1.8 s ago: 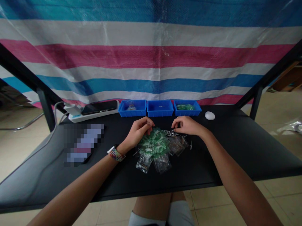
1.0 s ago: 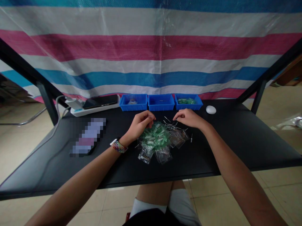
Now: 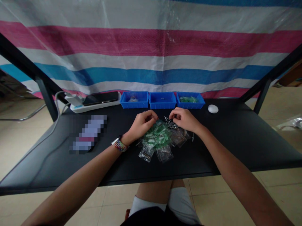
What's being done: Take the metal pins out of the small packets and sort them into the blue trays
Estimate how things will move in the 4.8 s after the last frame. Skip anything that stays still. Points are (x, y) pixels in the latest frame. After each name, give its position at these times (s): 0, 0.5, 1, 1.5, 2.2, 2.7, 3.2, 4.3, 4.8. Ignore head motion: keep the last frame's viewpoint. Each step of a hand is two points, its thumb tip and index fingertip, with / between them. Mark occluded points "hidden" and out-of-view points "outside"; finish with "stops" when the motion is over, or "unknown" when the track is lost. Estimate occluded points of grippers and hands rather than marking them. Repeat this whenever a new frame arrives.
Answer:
thin metal pin: hidden hidden hidden (162, 118) (161, 117) (161, 116) (161, 118) (165, 100) (165, 100)
right hand: (174, 119)/(170, 120) (173, 124)/(171, 125) (177, 122)/(176, 122) (165, 119)/(167, 119) (163, 115)/(166, 119) (164, 116)/(166, 116) (163, 118)/(167, 117) (166, 118)/(162, 117) (167, 111)/(168, 111)

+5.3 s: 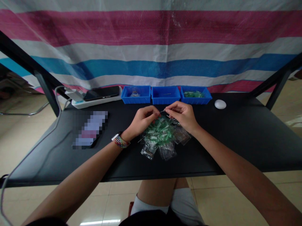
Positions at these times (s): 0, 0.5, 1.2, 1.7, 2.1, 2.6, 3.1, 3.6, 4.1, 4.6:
thin metal pin: (162, 111) (164, 111) (162, 110) (163, 110) (172, 95) (168, 93) stops
thin metal pin: hidden hidden hidden hidden hidden (169, 117) (167, 113) (165, 110) (163, 109) (162, 110)
left hand: (161, 113)/(159, 118) (161, 113)/(159, 116) (159, 110)/(156, 115) (161, 113)/(157, 113) (161, 112)/(157, 111) (160, 113)/(158, 113) (160, 113)/(158, 113) (160, 110)/(160, 115) (160, 111)/(156, 114) (159, 111)/(156, 114)
right hand: (164, 109)/(166, 110) (165, 109)/(168, 113) (166, 111)/(167, 110) (166, 111)/(169, 110) (175, 96)/(178, 97) (173, 107)/(173, 108) (169, 113)/(169, 113) (168, 108)/(170, 108) (169, 103)/(170, 110) (164, 110)/(168, 111)

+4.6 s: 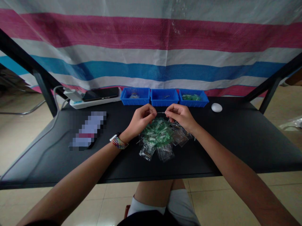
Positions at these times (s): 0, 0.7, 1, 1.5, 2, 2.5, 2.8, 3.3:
thin metal pin: (161, 113) (162, 113) (167, 103) (164, 98) (164, 98) (164, 98) hidden hidden
thin metal pin: hidden hidden hidden hidden (175, 119) (162, 117) (164, 116) (162, 114)
right hand: (163, 113)/(167, 114) (165, 113)/(168, 113) (171, 104)/(174, 105) (175, 111)/(173, 111) (179, 117)/(177, 118) (166, 118)/(168, 118) (165, 117)/(167, 114) (166, 115)/(166, 116)

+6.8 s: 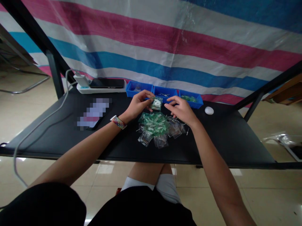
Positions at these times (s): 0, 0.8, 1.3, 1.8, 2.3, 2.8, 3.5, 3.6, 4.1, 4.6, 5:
small green plastic packet: (157, 104) (158, 107) (158, 106) (158, 102) (158, 104) (160, 104) (164, 101) (176, 94) (188, 98) (188, 97) hidden
left hand: (155, 101)/(154, 98) (156, 105)/(152, 102) (153, 96)/(153, 106) (158, 106)/(156, 102) (154, 98)/(151, 106) (158, 103)/(155, 109) (159, 103)/(157, 104) (157, 101)/(155, 103) (155, 103)/(154, 104) (159, 115)/(160, 112) (158, 114)/(159, 114)
right hand: (164, 106)/(166, 104) (159, 108)/(160, 107) (164, 105)/(160, 104) (168, 103)/(165, 95) (161, 106)/(163, 105) (164, 106)/(161, 106) (167, 101)/(166, 99) (179, 95)/(178, 93) (183, 100)/(180, 100) (167, 111)/(168, 115) (164, 116)/(164, 117)

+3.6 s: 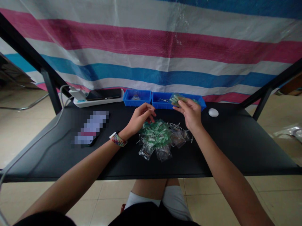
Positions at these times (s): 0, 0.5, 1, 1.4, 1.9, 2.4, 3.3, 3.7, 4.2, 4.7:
small green plastic packet: (176, 100) (189, 102) (189, 101) hidden hidden hidden hidden hidden hidden hidden
small green plastic packet: hidden hidden hidden (162, 126) (163, 114) (161, 111) (162, 114) (159, 114) (161, 115) (162, 116)
left hand: (156, 110)/(155, 111) (154, 111)/(154, 112) (160, 123)/(161, 120) (159, 122)/(160, 122) (160, 118)/(158, 117) (158, 114)/(155, 116) (154, 106)/(158, 119) (159, 112)/(157, 114) (158, 110)/(155, 114) (159, 111)/(159, 119)
right hand: (180, 101)/(178, 98) (185, 104)/(182, 104) (168, 117)/(169, 121) (166, 123)/(166, 125) (166, 112)/(167, 110) (164, 115)/(164, 113) (167, 113)/(163, 113) (168, 110)/(166, 103) (161, 115)/(165, 115) (164, 115)/(162, 114)

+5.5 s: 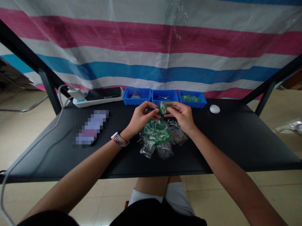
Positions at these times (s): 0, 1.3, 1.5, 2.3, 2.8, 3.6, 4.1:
small green plastic packet: (163, 109) (191, 97) (191, 97) hidden hidden hidden hidden
thin metal pin: hidden hidden (168, 122) (164, 113) (163, 112) (162, 113) (170, 102)
left hand: (160, 110)/(157, 109) (157, 121)/(161, 121) (156, 121)/(161, 121) (159, 113)/(159, 116) (159, 113)/(160, 115) (158, 114)/(156, 116) (156, 113)/(157, 114)
right hand: (167, 107)/(166, 104) (171, 120)/(167, 122) (171, 120)/(169, 122) (166, 115)/(167, 110) (166, 111)/(168, 117) (165, 113)/(166, 111) (173, 103)/(176, 104)

